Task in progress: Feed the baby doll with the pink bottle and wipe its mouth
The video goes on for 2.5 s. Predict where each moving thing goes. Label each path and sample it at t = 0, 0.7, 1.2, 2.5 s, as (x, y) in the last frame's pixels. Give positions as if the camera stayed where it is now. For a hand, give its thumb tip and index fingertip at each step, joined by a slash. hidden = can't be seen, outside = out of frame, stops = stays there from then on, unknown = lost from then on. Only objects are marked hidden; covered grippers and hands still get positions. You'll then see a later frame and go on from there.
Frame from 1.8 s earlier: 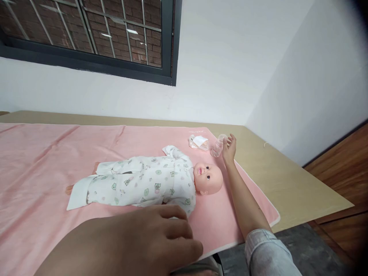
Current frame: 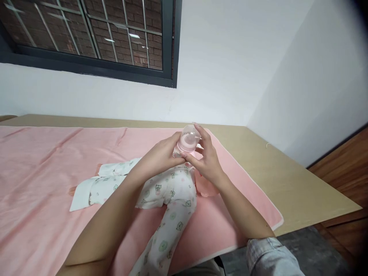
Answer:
pink baby bottle: (185, 148) (165, 139) (147, 140) (139, 148)
clear bottle cap: (190, 134) (224, 126) hidden (216, 155)
left hand: (190, 158)/(193, 139) (167, 144)/(167, 131) (148, 145)/(145, 134) (141, 150)/(130, 135)
right hand: (183, 156)/(195, 124) (217, 133)/(233, 120) unknown

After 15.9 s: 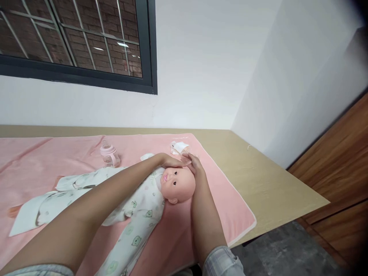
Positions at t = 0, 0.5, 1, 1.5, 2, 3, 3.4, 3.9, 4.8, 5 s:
white wipe: (180, 146) (180, 146) (177, 147) (177, 147) hidden (19, 157) (109, 175) (131, 181) (127, 180) (127, 180)
right hand: (185, 153)/(183, 155) (183, 153)/(182, 152) (183, 152)/(181, 151) (192, 142)/(193, 144) (150, 182)/(152, 173) (157, 156)/(152, 154) (184, 151)/(182, 150) (184, 158)/(183, 157) stops

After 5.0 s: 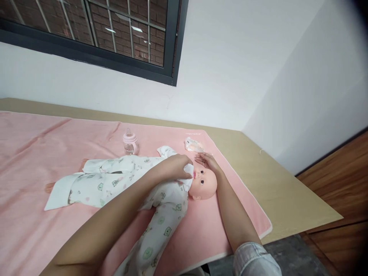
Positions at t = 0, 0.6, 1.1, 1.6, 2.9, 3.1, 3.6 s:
left hand: (185, 176)/(185, 176) (187, 172)/(182, 169) (188, 170)/(182, 166) (189, 167)/(181, 166) (190, 171)/(187, 174) (190, 171)/(184, 173) (188, 178)/(184, 176)

